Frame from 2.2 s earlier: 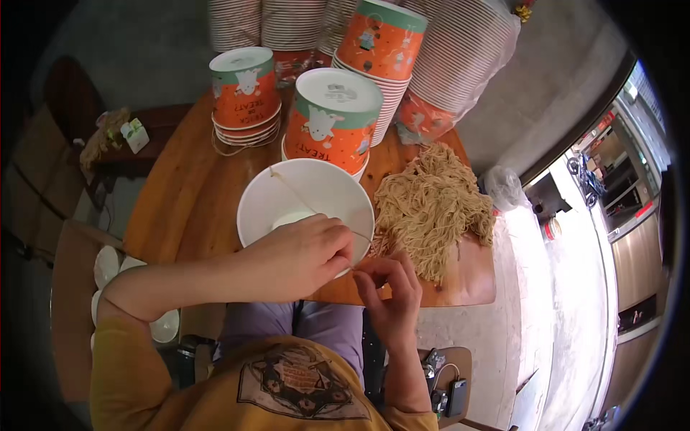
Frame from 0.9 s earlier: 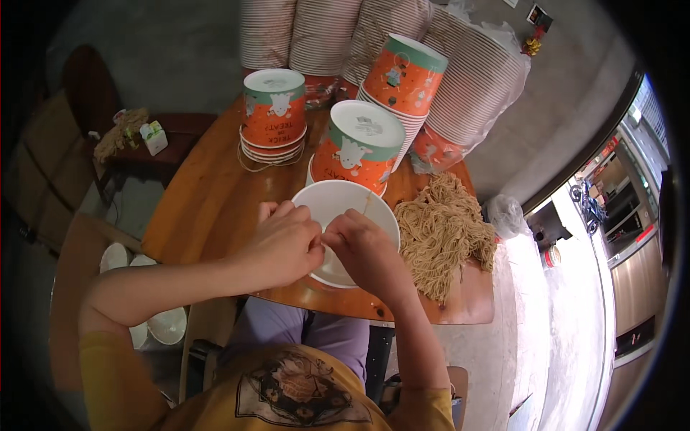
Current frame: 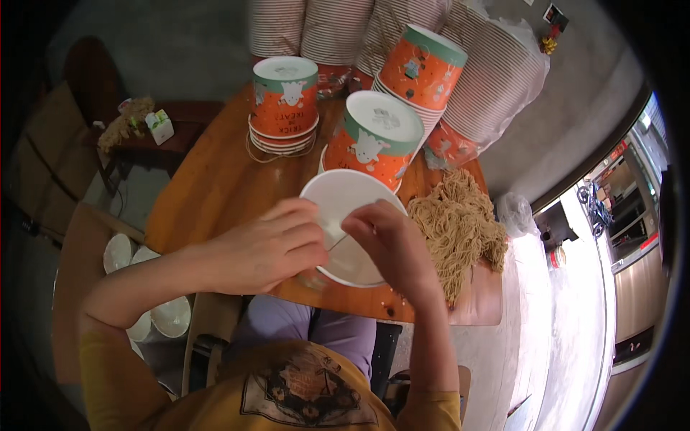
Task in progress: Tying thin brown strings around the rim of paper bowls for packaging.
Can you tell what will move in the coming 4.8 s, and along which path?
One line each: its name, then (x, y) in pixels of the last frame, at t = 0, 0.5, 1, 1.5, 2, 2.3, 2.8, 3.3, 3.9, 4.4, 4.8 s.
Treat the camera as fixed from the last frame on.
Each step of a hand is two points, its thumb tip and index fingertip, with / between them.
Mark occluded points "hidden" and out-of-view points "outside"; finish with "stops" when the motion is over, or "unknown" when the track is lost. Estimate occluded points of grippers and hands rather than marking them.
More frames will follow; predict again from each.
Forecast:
orange and green paper bowl: (351, 226) (229, 93) (288, 91) stops
orange and green paper bowl: (373, 140) (373, 140) (373, 140) (371, 147) (367, 131) (378, 122) (470, 178) (375, 232) (371, 234) (371, 234) (377, 233)
left hand: (308, 267)/(316, 262) (148, 345)/(137, 344) (171, 375)/(172, 356) (347, 202)/(323, 147) (346, 193)/(317, 147) (344, 185)/(321, 152) (412, 226)/(422, 177) (357, 278)/(384, 264) (351, 293)/(377, 253) (344, 338)/(347, 329) (389, 297)/(392, 277)
right hand: (347, 229)/(355, 224) (297, 115)/(297, 132) (301, 139)/(298, 146) (377, 147)/(386, 134) (377, 130)/(386, 123) (397, 119)/(407, 111) (502, 254)/(508, 248) (439, 276)/(442, 274) (332, 345)/(338, 339) (353, 340)/(358, 337) (400, 319)/(403, 319)

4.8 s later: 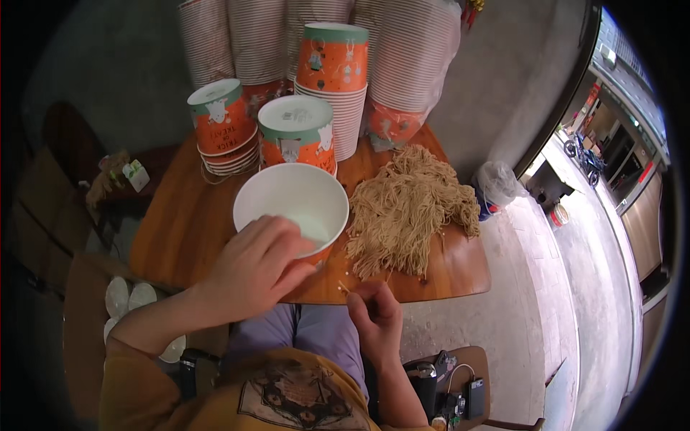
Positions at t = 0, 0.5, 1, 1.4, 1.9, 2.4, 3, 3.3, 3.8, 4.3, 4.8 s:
orange and green paper bowl: (291, 210) (256, 222) (253, 219) (258, 217) stops
thin brown string: (347, 289) (304, 242) (302, 248) (307, 248) (309, 254) (318, 245) (307, 235) (311, 240) (331, 237) (321, 245) (332, 248)
left hand: (309, 266)/(304, 244) (247, 240)/(266, 213) (265, 255)/(284, 227) (272, 261)/(291, 230) (284, 248)/(300, 238) (290, 239)/(292, 229) (305, 245)/(318, 230) (315, 237)/(316, 239) (322, 243)/(319, 252) (319, 241)/(323, 245) (305, 251)/(316, 239)
right hand: (349, 295)/(352, 295) (302, 260)/(308, 261) (299, 266)/(307, 264) (303, 265)/(312, 263) (301, 263)/(309, 260) (327, 241)/(331, 237) (313, 236)/(315, 233) (316, 240)/(317, 229) (343, 240)/(343, 233) (307, 259)/(314, 255) (374, 235)/(365, 226)

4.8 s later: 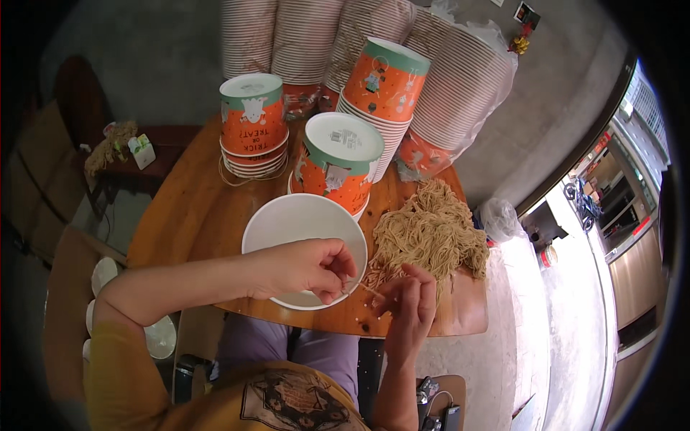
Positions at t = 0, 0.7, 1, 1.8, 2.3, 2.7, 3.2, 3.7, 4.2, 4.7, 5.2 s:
thin brown string: (367, 288) (353, 284) (350, 283) (345, 290) (350, 288) (356, 284) (355, 286) (358, 285) (356, 285) (349, 291) (344, 290)
left hand: (341, 289)/(351, 276) (348, 289)/(366, 268) (342, 295)/(354, 278) (338, 289)/(335, 279) (342, 288)/(345, 272) (349, 286)/(360, 261) (350, 288)/(356, 260) (352, 286)/(357, 260) (350, 290)/(360, 260) (336, 286)/(335, 281) (333, 286)/(333, 283)
right hand: (408, 281)/(399, 268) (355, 292)/(362, 287) (353, 291)/(358, 288) (343, 300)/(353, 297) (350, 295)/(359, 294) (355, 287)/(367, 282) (357, 291)/(362, 284) (371, 283)/(364, 284) (361, 289)/(365, 294) (355, 296)/(361, 294) (339, 304)/(354, 285)

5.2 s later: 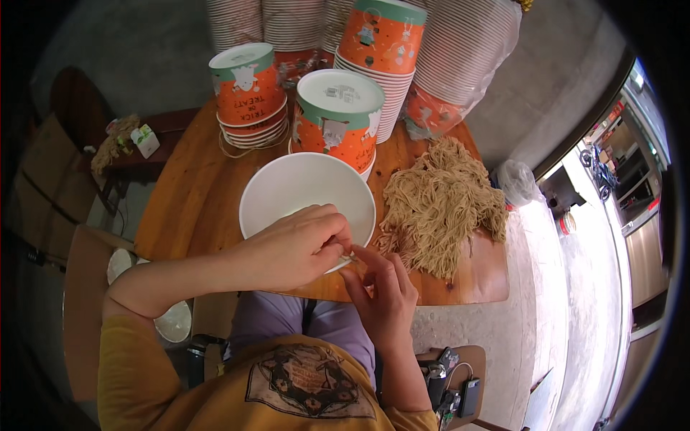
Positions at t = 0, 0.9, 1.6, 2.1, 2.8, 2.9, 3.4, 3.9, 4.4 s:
thin brown string: (349, 255) (352, 258) (368, 268) (365, 266) (368, 266) (368, 266) (372, 267) (376, 271) (371, 275)
left hand: (337, 251)/(338, 248) (336, 241)/(342, 236) (357, 270)/(357, 258) (357, 264)/(354, 256) (354, 271)/(354, 259) stops
right hand: (346, 271)/(361, 249) (347, 274)/(362, 264) (368, 274)/(382, 267) (370, 272)/(373, 270) (373, 267)/(371, 266) (374, 266)/(372, 266) (388, 264)/(379, 265) (386, 270)/(377, 264) (399, 267)/(394, 262)

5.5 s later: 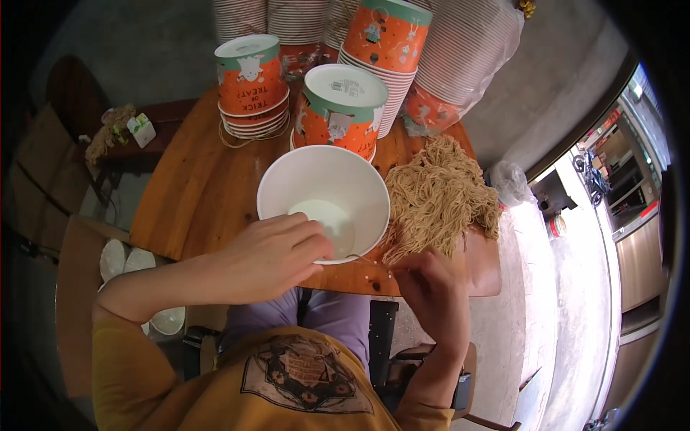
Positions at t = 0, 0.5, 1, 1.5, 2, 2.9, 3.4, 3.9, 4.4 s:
orange and green paper bowl: (323, 205) (335, 212) (331, 204) (334, 203) (334, 202) (316, 202) (313, 195) stops
thin brown string: (369, 261) (322, 219) (322, 206) (322, 207) (318, 213) (345, 191) (361, 192) (366, 201) (372, 209)
left hand: (314, 272)/(318, 258) (298, 236)/(302, 230) (293, 224)/(287, 222) (293, 246)/(303, 238) (292, 256)/(292, 247) (250, 173)/(258, 175) (292, 158)/(302, 141) (327, 306)/(338, 282) (317, 296)/(317, 281)
right hand: (397, 272)/(402, 265) (337, 213)/(341, 210) (347, 190)/(355, 195) (348, 191)/(356, 195) (341, 198)/(349, 202) (427, 185)/(416, 182) (427, 194)/(414, 177) (422, 226)/(418, 210) (328, 301)/(329, 288)

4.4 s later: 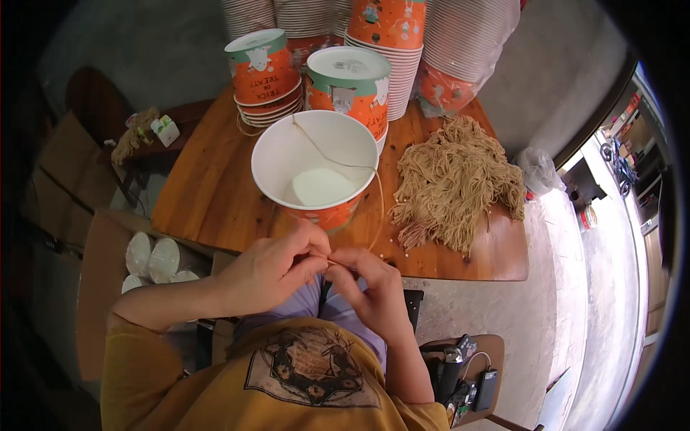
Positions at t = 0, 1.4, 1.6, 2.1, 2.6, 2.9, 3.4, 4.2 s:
left hand: (320, 268)/(321, 253) (325, 215)/(331, 201) (323, 216)/(336, 197) (325, 219)/(341, 193) (329, 202)/(342, 189) (329, 201)/(335, 199) (341, 190)/(339, 192) (375, 200)/(379, 202)
right hand: (333, 275)/(335, 261) (351, 238)/(355, 237) (349, 237)/(354, 237) (345, 236)/(350, 236) (346, 223)/(349, 224) (344, 222)/(348, 226) (354, 223)/(362, 225) (389, 193)/(387, 191)

